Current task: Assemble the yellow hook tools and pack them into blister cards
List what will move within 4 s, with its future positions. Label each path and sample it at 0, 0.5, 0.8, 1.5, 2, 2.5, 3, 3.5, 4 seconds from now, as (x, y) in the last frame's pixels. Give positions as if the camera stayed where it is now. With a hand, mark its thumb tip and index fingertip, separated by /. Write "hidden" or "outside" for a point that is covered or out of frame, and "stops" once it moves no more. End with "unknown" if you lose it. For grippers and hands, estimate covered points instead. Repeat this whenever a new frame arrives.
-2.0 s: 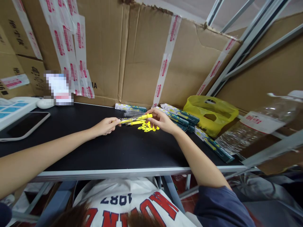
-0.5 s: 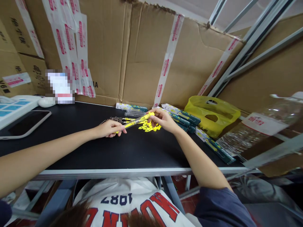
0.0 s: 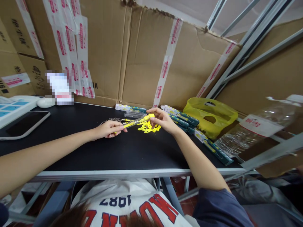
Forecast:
left hand: (125, 128)/(126, 133) (123, 125)/(123, 123) (124, 126)/(123, 126) (125, 131)/(125, 127) (124, 130)/(126, 128) (125, 129)/(126, 127) (124, 129)/(125, 128) (124, 130)/(126, 128) (119, 119)/(123, 119)

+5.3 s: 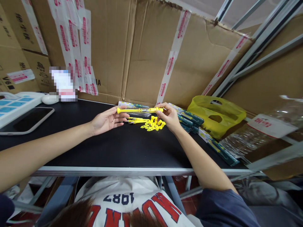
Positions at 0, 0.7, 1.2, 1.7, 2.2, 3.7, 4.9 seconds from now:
right hand: (156, 111)/(156, 108) (154, 113)/(155, 109) (153, 114)/(155, 110) (153, 115)/(155, 110) (152, 116)/(154, 112) (155, 110)/(157, 114) (154, 111)/(155, 114)

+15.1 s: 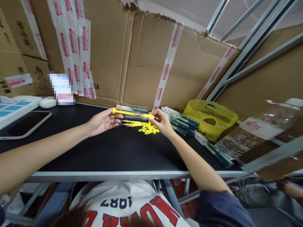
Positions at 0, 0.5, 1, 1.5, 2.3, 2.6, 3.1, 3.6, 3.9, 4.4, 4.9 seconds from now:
yellow hook tool with clear tube: (134, 114) (134, 114) (133, 114) (134, 114) (133, 114) (133, 115) (133, 114) (133, 115) (131, 119) (130, 126) (131, 125)
left hand: (113, 111)/(121, 109) (113, 111)/(122, 109) (113, 111)/(121, 110) (113, 111)/(122, 109) (113, 112)/(121, 110) (112, 112)/(120, 110) (112, 112)/(120, 110) (112, 111)/(120, 110) (123, 120)/(121, 119) (125, 130)/(128, 127) (124, 130)/(127, 125)
right hand: (148, 121)/(151, 116) (149, 120)/(152, 116) (147, 121)/(152, 117) (149, 120)/(151, 116) (148, 120)/(152, 116) (147, 120)/(151, 117) (148, 118)/(151, 116) (147, 120)/(151, 117) (146, 122)/(148, 118) (144, 126)/(144, 122) (144, 126)/(146, 122)

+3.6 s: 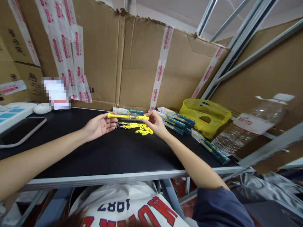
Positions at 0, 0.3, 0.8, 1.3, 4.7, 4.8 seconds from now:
yellow hook tool with clear tube: (128, 117) (127, 121) (127, 128) (128, 127) (127, 123) (126, 124)
left hand: (108, 114)/(116, 113) (118, 123)/(117, 122) (121, 133)/(125, 129) (121, 132)/(124, 127) (118, 129)/(121, 126) (119, 129)/(122, 126)
right hand: (143, 121)/(147, 118) (142, 123)/(144, 120) (140, 127)/(141, 123) (140, 128)/(142, 123) (143, 113)/(140, 108) (143, 116)/(139, 114)

